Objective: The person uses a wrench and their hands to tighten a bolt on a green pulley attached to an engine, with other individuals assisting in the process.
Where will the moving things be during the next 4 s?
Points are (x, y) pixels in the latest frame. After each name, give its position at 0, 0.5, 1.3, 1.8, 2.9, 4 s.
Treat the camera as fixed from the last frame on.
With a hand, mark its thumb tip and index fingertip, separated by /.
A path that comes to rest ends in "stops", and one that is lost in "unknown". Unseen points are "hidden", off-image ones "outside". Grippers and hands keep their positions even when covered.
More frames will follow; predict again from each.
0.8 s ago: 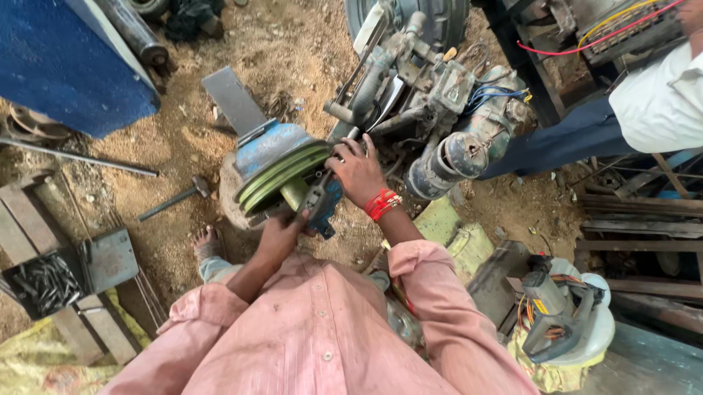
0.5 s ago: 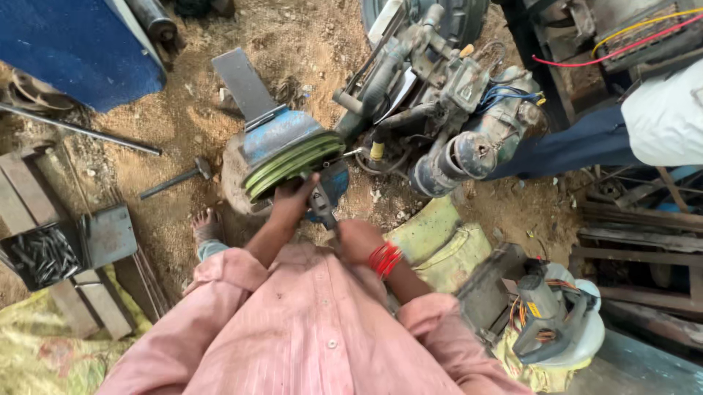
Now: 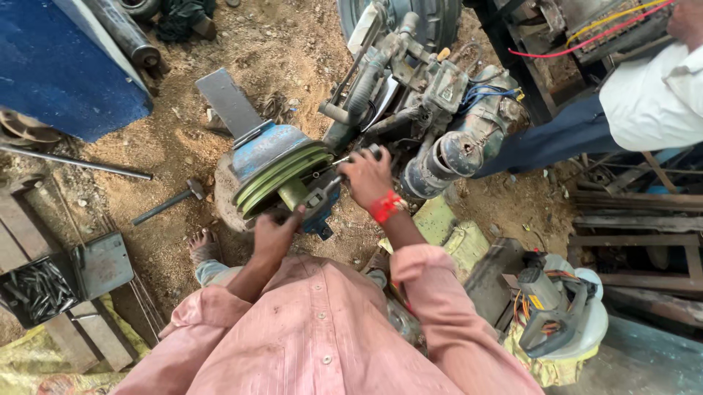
metal adjustable wrench: (332, 184) (320, 227) (333, 199) (334, 211) stops
left hand: (303, 206)/(303, 220) (306, 185)/(307, 191) (300, 197)/(300, 207) (296, 197)/(299, 206) (304, 209)/(296, 215) (300, 190)/(298, 195)
right hand: (345, 175)/(339, 174) (324, 259)/(336, 254) (348, 199)/(348, 185) (358, 223)/(359, 219) (352, 205)/(355, 198) (361, 215)/(360, 215)

